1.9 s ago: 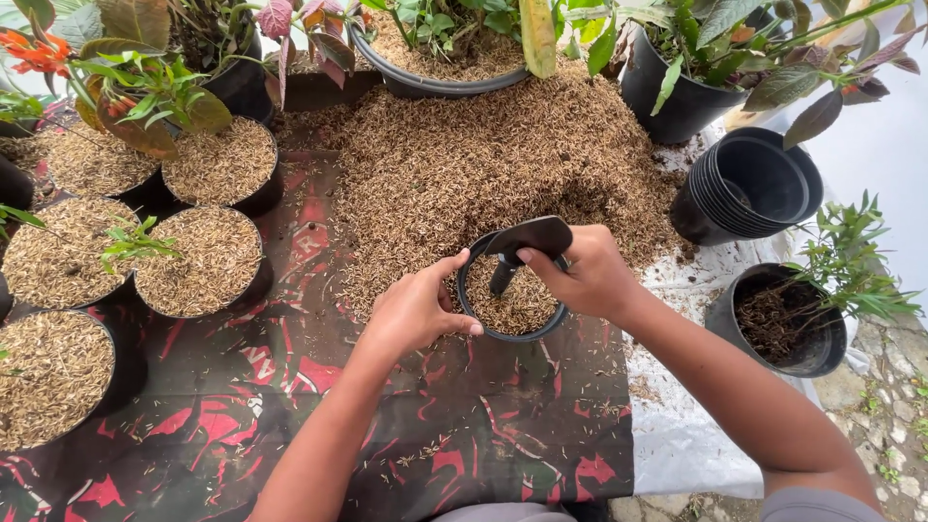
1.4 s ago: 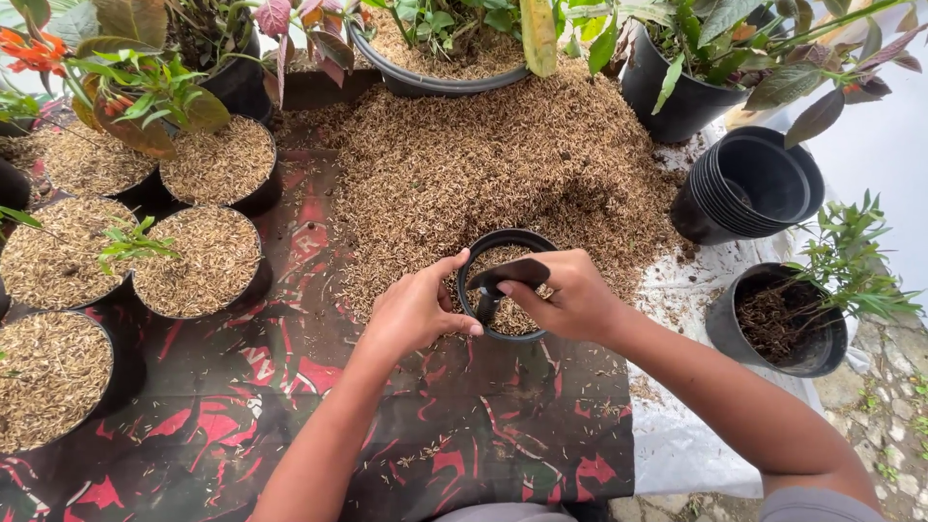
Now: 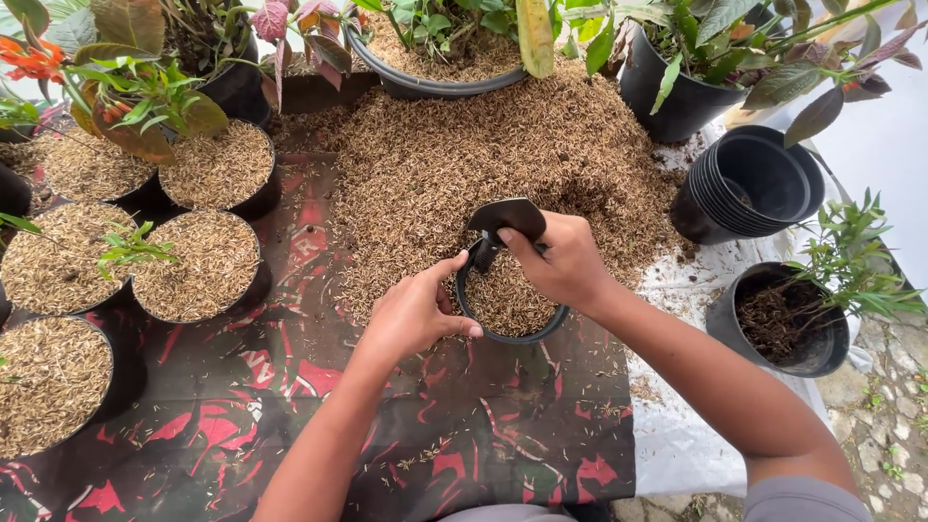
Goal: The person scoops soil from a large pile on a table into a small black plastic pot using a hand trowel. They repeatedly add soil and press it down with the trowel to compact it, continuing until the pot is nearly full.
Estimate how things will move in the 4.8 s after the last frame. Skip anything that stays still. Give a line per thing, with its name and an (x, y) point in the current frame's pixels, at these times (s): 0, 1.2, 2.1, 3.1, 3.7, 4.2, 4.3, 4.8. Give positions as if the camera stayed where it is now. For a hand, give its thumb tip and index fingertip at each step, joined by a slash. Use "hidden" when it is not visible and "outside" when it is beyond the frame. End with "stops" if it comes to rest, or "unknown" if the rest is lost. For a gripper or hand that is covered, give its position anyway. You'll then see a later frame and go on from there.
black hand trowel: (500, 226) (544, 312) (550, 289) (592, 242) (555, 252) (526, 263) (520, 268) (541, 229)
right hand: (503, 227)/(508, 242) (539, 307)/(521, 306) (547, 288)/(539, 284) (595, 247)/(596, 258) (560, 262)/(557, 266) (523, 273)/(518, 276) (519, 275)/(513, 273) (545, 237)/(537, 243)

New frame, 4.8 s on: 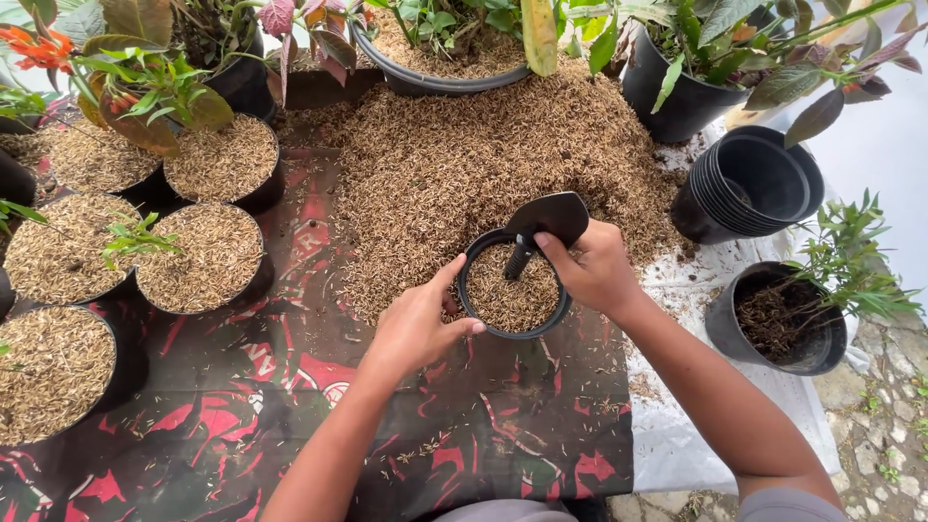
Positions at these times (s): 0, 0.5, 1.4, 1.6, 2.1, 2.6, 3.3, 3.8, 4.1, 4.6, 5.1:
black hand trowel: (541, 225) (505, 242) (648, 219) (667, 228) (626, 253) (610, 319) (602, 277) (589, 283) (571, 259) (590, 233) (570, 225)
left hand: (479, 329)/(461, 258) (493, 335)/(452, 261) (482, 334)/(457, 265) (482, 333)/(457, 266) (481, 331)/(457, 266) (479, 332)/(456, 266) (480, 332)/(458, 267) (489, 329)/(460, 262) (481, 330)/(458, 266) (475, 335)/(455, 264) (477, 323)/(474, 228)
right hand: (545, 232)/(538, 238) (507, 245)/(504, 251) (642, 265)/(658, 230) (664, 267)/(678, 237) (625, 286)/(631, 263) (644, 347)/(635, 327) (626, 295)/(619, 279) (623, 304)/(619, 285) (610, 291)/(601, 273) (603, 265)/(581, 259) (553, 241)/(551, 225)

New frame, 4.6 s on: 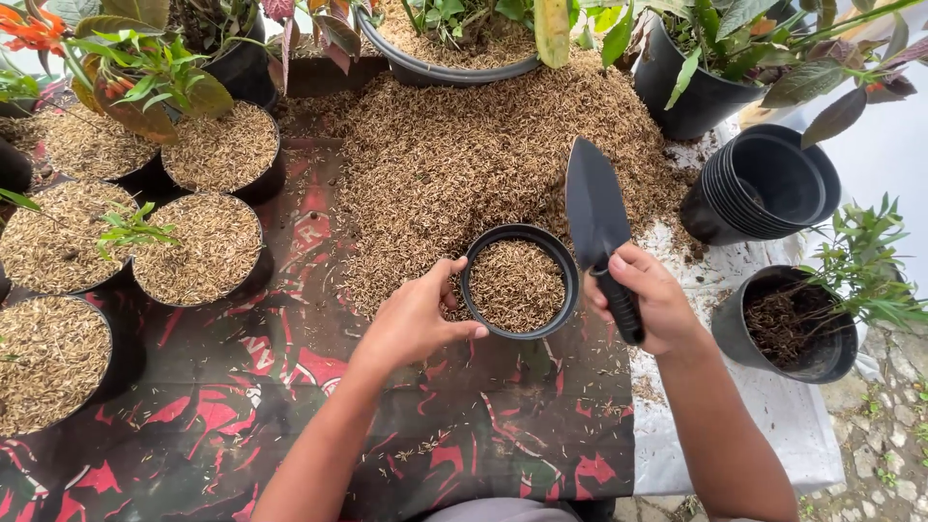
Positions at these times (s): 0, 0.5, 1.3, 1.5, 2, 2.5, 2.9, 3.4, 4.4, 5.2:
black hand trowel: (600, 232) (581, 225) (545, 222) (532, 232) (571, 233) (570, 219) (589, 237) (564, 250) (524, 200) (505, 248)
left hand: (478, 334)/(460, 260) (482, 322)/(480, 224) (468, 314)/(482, 230) (481, 332)/(479, 230) (483, 326)/(476, 240) (482, 324)/(463, 254) stops
right hand: (612, 266)/(589, 258) (563, 240)/(562, 224) (541, 229)/(533, 223) (531, 240)/(522, 236) (570, 239)/(562, 240) (566, 229)/(560, 226) (578, 250)/(573, 240) (549, 262)/(543, 257) (517, 210)/(521, 221) (504, 256)/(498, 260)

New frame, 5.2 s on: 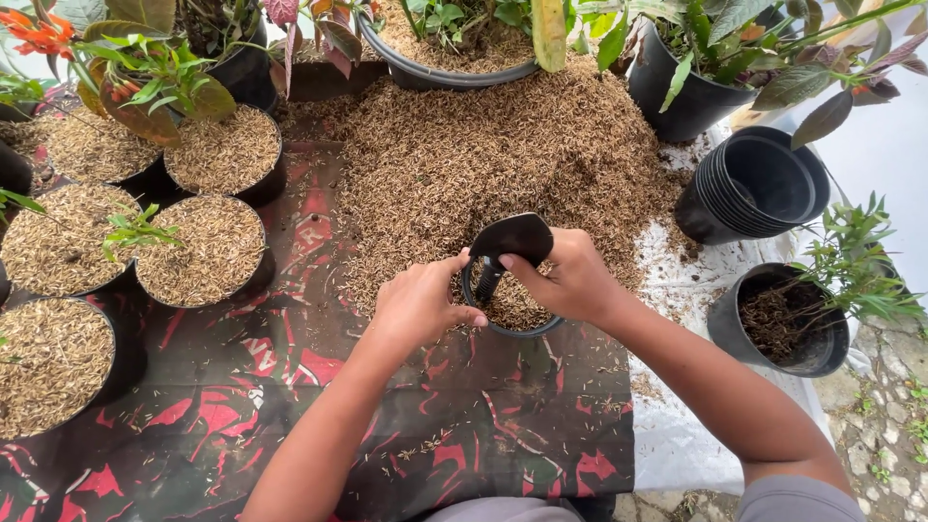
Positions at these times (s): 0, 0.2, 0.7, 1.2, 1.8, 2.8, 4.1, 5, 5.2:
black hand trowel: (506, 246) (516, 256) (561, 274) (597, 260) (575, 279) (564, 236) (584, 207) stops
right hand: (506, 254)/(500, 258) (513, 263)/(503, 260) (556, 277)/(548, 272) (590, 265)/(589, 259) (563, 279)/(552, 274) (553, 239)/(547, 232) (565, 196)/(589, 188) (506, 265)/(532, 300) (506, 258)/(537, 288)

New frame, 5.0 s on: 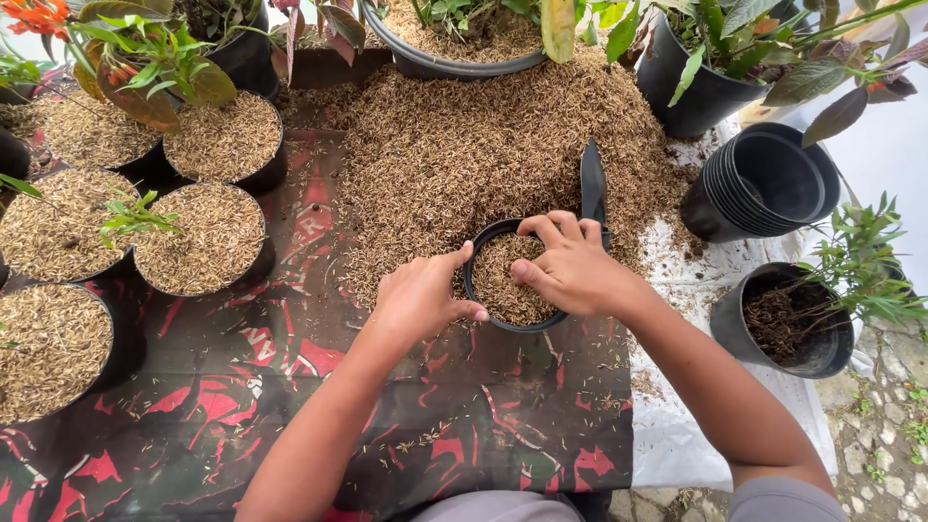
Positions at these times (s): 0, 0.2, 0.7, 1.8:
right hand: (509, 260)/(534, 296) (509, 253)/(540, 283) (496, 255)/(541, 296) (523, 278)/(527, 277)

